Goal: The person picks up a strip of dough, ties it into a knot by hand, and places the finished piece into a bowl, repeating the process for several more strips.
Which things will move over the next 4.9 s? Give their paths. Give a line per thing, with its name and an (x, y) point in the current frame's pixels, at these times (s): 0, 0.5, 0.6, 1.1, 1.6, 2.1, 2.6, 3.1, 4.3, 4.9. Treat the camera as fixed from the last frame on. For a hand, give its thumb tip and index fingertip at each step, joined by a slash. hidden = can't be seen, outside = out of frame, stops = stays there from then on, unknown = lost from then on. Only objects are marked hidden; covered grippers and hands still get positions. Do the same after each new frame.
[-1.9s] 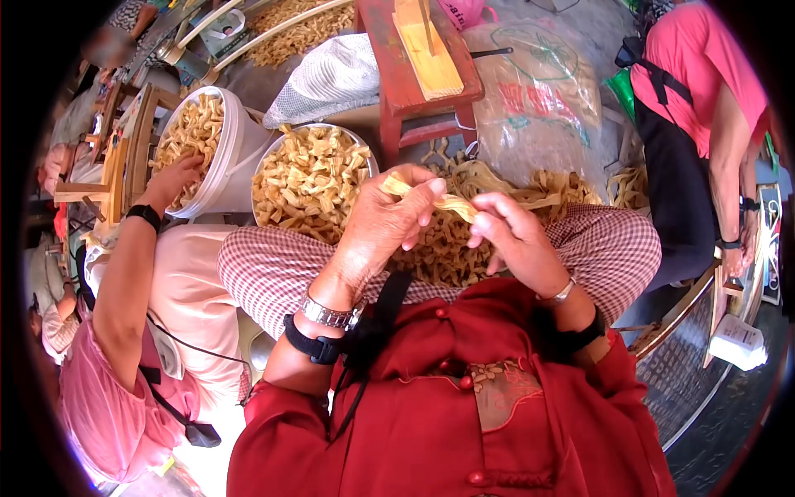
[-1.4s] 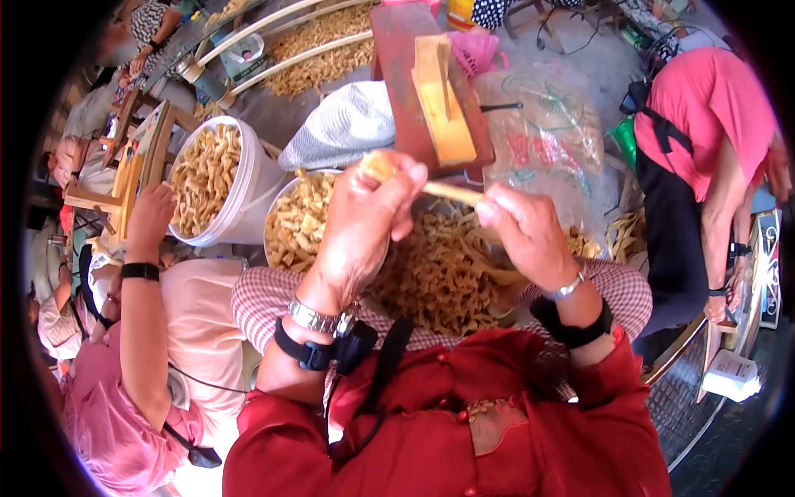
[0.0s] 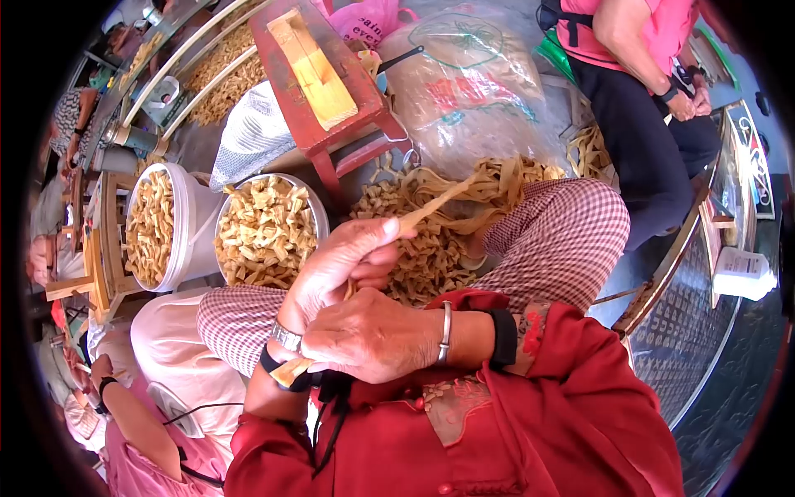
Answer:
long pale yellow dough strip: (416, 216) (344, 257) (290, 287) (345, 196) (341, 230) (355, 249) (367, 246) (381, 244) (302, 74) (340, 143)
left hand: (390, 221)/(405, 237) (350, 287)/(355, 251) (355, 305)/(360, 266) (337, 202)/(333, 193) (338, 215)/(334, 196) (354, 222)/(366, 212) (344, 226)/(375, 218) (286, 218)/(341, 218) (264, 71)/(271, 77) (317, 152)/(314, 167)
right hand: (318, 366)/(325, 355) (341, 292)/(340, 277) (312, 321)/(323, 311) (356, 176)/(353, 197) (361, 224)/(361, 205) (374, 235)/(364, 249) (383, 226)/(374, 225) (433, 228)/(427, 224) (345, 67)/(367, 70) (352, 156)/(368, 155)

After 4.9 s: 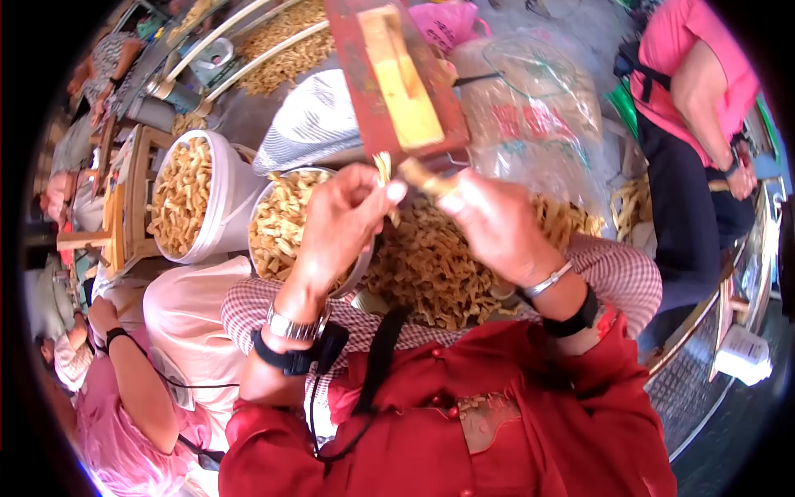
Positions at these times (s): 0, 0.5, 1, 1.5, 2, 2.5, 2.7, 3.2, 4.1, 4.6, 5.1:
long pale yellow dough strip: (429, 181) (463, 282) (450, 358) (449, 372) (434, 338) (439, 334) (432, 313) (416, 328) (430, 287) (433, 300) (411, 282)
left hand: (399, 182)/(388, 192) (461, 253)/(470, 274) (431, 351)/(438, 327) (407, 362)/(423, 354) (413, 314)/(411, 303) (439, 318)/(448, 271) (452, 322)/(446, 258) (389, 285)/(447, 301) (326, 238)/(383, 261) (424, 279)/(424, 278) (385, 257)/(382, 254)
right hand: (441, 201)/(455, 201) (367, 400)/(365, 385) (471, 391)/(471, 362) (479, 321)/(437, 314) (443, 310)/(435, 327) (462, 289)/(438, 294) (455, 288)/(437, 291) (474, 287)/(472, 291) (505, 304)/(517, 305) (446, 313)/(446, 313) (442, 300)/(450, 302)

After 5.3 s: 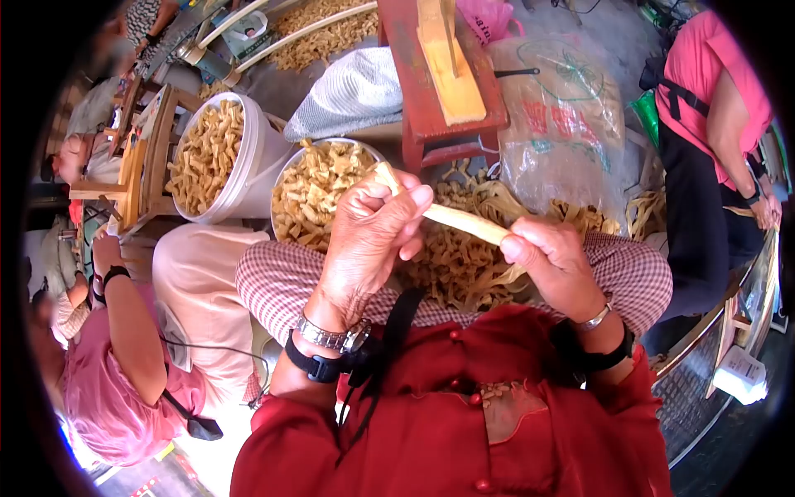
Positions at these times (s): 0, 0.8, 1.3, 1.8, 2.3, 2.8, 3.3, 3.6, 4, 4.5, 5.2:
long pale yellow dough strip: (457, 220) (490, 75) (391, 283) (473, 262) (465, 279) (469, 263) (451, 297) (491, 283) (488, 271) (466, 266) (469, 70)
left hand: (419, 185)/(416, 183) (421, 63)/(422, 73) (450, 213)/(463, 222) (453, 236)/(455, 255) (469, 253)/(459, 245) (486, 282)/(491, 232) (445, 254)/(492, 271) (421, 244)/(474, 267) (393, 229)/(450, 241) (452, 246)/(456, 243) (423, 54)/(431, 65)
right hand: (507, 238)/(514, 246) (507, 82)/(512, 93) (418, 287)/(429, 276) (492, 214)/(473, 220) (471, 253)/(469, 251) (491, 245)/(480, 252) (503, 265)/(494, 268) (534, 265)/(550, 275) (546, 267)/(560, 273) (495, 278)/(492, 275) (519, 76)/(536, 91)

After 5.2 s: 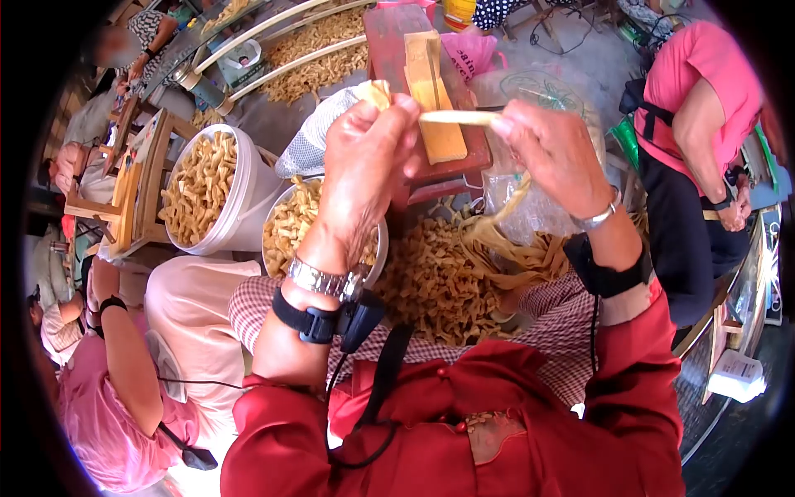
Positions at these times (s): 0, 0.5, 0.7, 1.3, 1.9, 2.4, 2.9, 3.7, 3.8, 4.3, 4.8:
long pale yellow dough strip: (453, 118) (471, 105) (480, 144) (419, 293) (435, 305) (441, 335) (448, 352) (436, 302) (427, 296) (449, 105) (477, 139)
knotted dough piece: hidden (389, 91) (401, 156) hidden hidden hidden hidden hidden hidden hidden hidden
left hand: (411, 103)/(419, 114) (411, 94)/(413, 110) (428, 161)/(421, 171) (425, 234)/(441, 249) (433, 301)/(423, 294) (435, 342)/(451, 300) (426, 327)/(461, 314) (422, 289)/(425, 296) (386, 274)/(392, 274) (399, 87)/(411, 97) (410, 125)/(399, 153)
right hand: (500, 122)/(517, 134) (490, 114)/(493, 123) (493, 160)/(497, 169) (409, 336)/(414, 332) (441, 279)/(434, 287) (458, 312)/(448, 311) (465, 313)/(439, 296) (452, 309)/(450, 312) (455, 308)/(460, 315) (504, 112)/(519, 124) (492, 154)/(496, 158)

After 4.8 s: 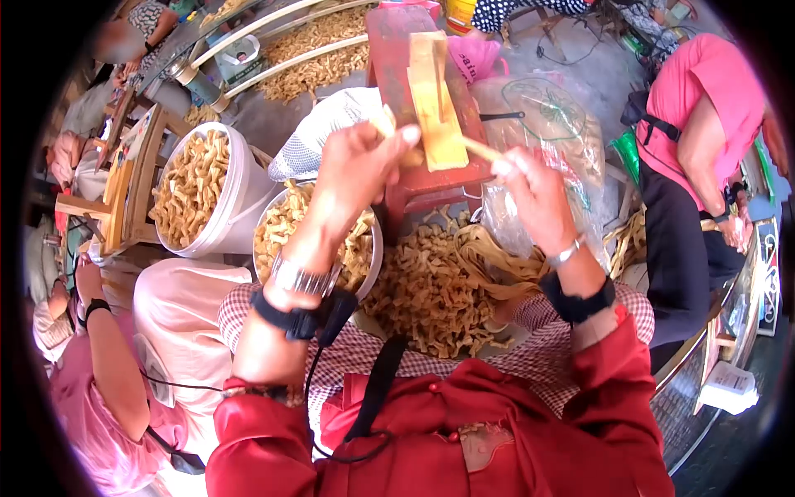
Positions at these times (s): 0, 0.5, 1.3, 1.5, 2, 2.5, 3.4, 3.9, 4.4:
long pale yellow dough strip: (482, 150) (428, 324) (438, 339) (432, 339) (440, 335) (444, 312) (442, 163) (473, 116) (373, 356)
left hand: (413, 134)/(399, 163) (435, 274)/(449, 284) (415, 333)/(427, 322) (436, 339)/(448, 315) (453, 339)/(466, 298) (387, 288)/(446, 296) (403, 145)/(411, 154) (408, 102)/(405, 116) (421, 270)/(439, 287)
right hand: (497, 168)/(500, 171) (402, 375)/(400, 371) (444, 316)/(446, 321) (451, 333)/(453, 317) (460, 313)/(454, 298) (516, 301)/(516, 303) (495, 174)/(507, 181) (490, 126)/(496, 132) (395, 349)/(399, 341)

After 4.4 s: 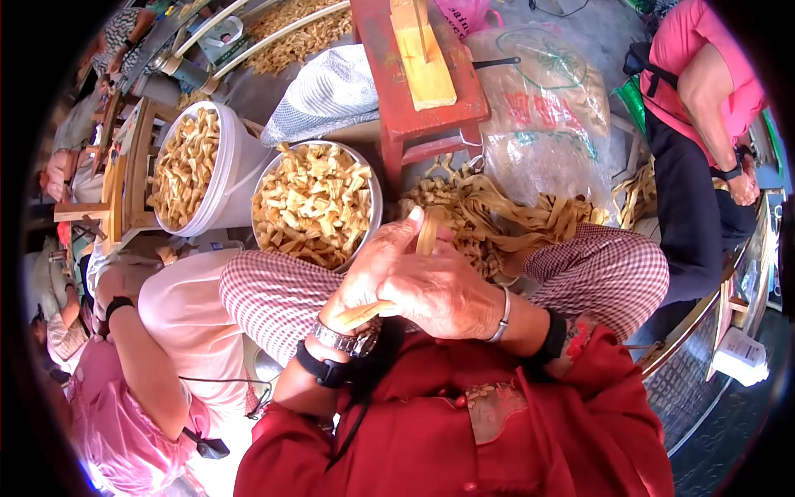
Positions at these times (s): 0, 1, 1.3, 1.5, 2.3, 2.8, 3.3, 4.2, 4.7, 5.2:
long pale yellow dough strip: (370, 311) (415, 253) (431, 280) (418, 277) (432, 274) (441, 275) (443, 278) (439, 324) (461, 301) (467, 271)
left hand: (416, 216)/(438, 234) (414, 257)/(410, 255) (422, 270)/(412, 263) (406, 269)/(405, 243) (412, 245)/(448, 241) (380, 236)/(433, 240) (415, 259)/(428, 264) (444, 299)/(467, 318) (439, 316)/(474, 293) (465, 281)/(465, 249)
right hand: (392, 301)/(395, 292) (426, 234)/(422, 236) (422, 257)/(427, 269) (427, 269)/(429, 254) (456, 266)/(442, 248) (471, 289)/(479, 283) (466, 291)/(480, 281) (479, 315)/(473, 304) (470, 296)/(447, 250) (470, 281)/(459, 268)

